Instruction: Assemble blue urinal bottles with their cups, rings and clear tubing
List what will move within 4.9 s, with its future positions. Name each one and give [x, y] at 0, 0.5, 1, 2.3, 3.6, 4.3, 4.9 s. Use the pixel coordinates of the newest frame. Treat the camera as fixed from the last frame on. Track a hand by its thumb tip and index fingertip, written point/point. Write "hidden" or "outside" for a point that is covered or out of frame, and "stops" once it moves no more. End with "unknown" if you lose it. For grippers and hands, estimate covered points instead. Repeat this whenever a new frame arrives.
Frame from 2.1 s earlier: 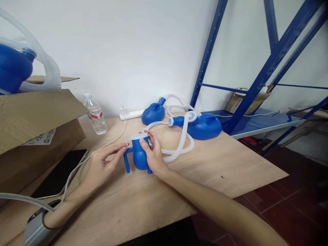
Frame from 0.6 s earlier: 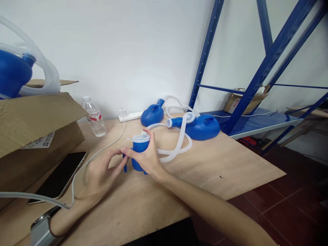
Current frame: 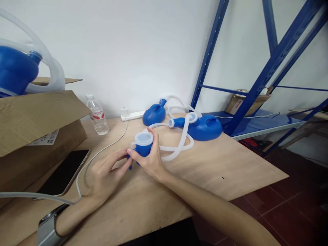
blue cup with handle and white lid: [143, 148] [145, 147] [144, 148] [133, 146] [124, 142] [119, 142] [115, 142]
blue urinal bottle: [206, 128] [206, 128] [206, 128] [206, 128] [206, 134] [209, 136] [201, 126]
left hand: [130, 158]/[132, 153] [134, 160]/[134, 158] [132, 160]/[132, 162] [125, 140]/[125, 145] [119, 145]/[118, 144] unknown
right hand: [128, 150]/[147, 127] [132, 148]/[148, 129] [134, 149]/[145, 129] [133, 145]/[146, 126] [192, 131]/[199, 122] [195, 130]/[199, 124] [180, 113]/[173, 109]

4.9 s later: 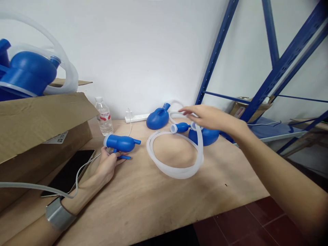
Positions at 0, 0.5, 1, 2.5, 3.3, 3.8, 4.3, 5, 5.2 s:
blue cup with handle and white lid: [121, 143] [121, 142] [115, 141] [108, 140] [112, 138] [116, 139] [118, 140] [127, 139] [127, 150]
left hand: [123, 153]/[113, 145] [122, 151]/[108, 142] [118, 150]/[105, 144] [110, 148]/[98, 142] [113, 147]/[100, 139] [115, 148]/[103, 139] [118, 149]/[106, 141] [120, 144]/[108, 136] [120, 142]/[118, 136]
right hand: [186, 119]/[179, 115] [148, 157]/[143, 154] unknown

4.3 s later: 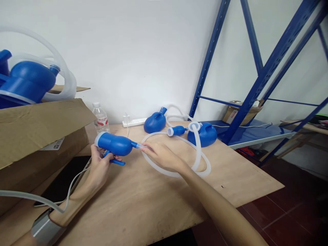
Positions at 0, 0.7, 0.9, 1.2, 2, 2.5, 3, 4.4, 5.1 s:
blue cup with handle and white lid: [115, 145] [124, 144] [125, 155] [125, 155] [127, 158] [122, 153] [119, 154] stops
left hand: [116, 154]/[103, 146] [118, 149]/[106, 141] [118, 147]/[116, 141] unknown
right hand: [142, 147]/[138, 150] [148, 145]/[147, 146] [147, 150]/[151, 152] [147, 146]/[151, 152] [148, 145]/[147, 153] [154, 139]/[148, 152] [148, 144]/[146, 146] [149, 150]/[149, 157] [148, 150]/[145, 149]

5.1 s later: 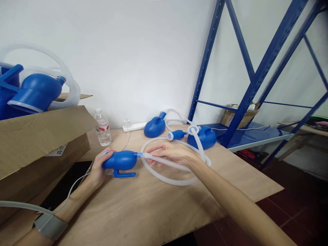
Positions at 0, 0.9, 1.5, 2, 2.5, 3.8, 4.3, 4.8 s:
blue cup with handle and white lid: [121, 161] [123, 162] [120, 160] [123, 163] [123, 164] [123, 161] [128, 165] [131, 163]
left hand: [112, 151]/[113, 155] [116, 152]/[117, 156] [112, 153]/[112, 156] [114, 157]/[114, 157] [115, 158]/[114, 157] [112, 156]/[113, 158] [123, 171]/[121, 163] [126, 164]/[124, 158]
right hand: [148, 154]/[145, 154] [148, 154]/[150, 158] [140, 150]/[141, 153] [144, 153]/[148, 158] unknown

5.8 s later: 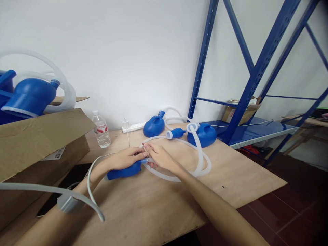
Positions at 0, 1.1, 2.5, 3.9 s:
blue cup with handle and white lid: [126, 170] [124, 176] stops
left hand: [149, 153]/[150, 157] [147, 156]/[147, 155] [147, 154]/[147, 158] [148, 153]/[140, 162]
right hand: [144, 143]/[142, 153] [143, 147]/[140, 145] [145, 167]/[140, 158] [143, 157]/[145, 160]

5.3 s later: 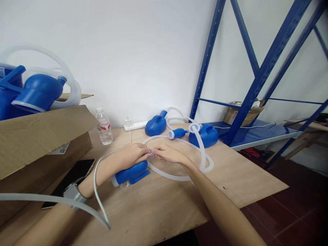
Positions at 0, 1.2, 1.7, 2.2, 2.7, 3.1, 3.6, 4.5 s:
blue cup with handle and white lid: [131, 172] [149, 175] [148, 176] [149, 171] [145, 173] [146, 164] [122, 137] [120, 165]
clear corrugated tube: [177, 178] [191, 139] [193, 139] [193, 139] [193, 141] [194, 142] [180, 166] [171, 165]
left hand: [152, 155]/[148, 158] [149, 150]/[146, 156] [149, 150]/[147, 156] [152, 145]/[148, 154] [152, 144]/[152, 153] [153, 157]/[156, 144] [127, 138]/[126, 126] [115, 167]/[132, 152]
right hand: [150, 149]/[153, 158] [149, 174]/[150, 157] [150, 170]/[155, 168] [151, 168]/[152, 159] [150, 169]/[150, 160] [152, 159]/[152, 149] [209, 142]/[211, 129] [188, 131]/[183, 129]

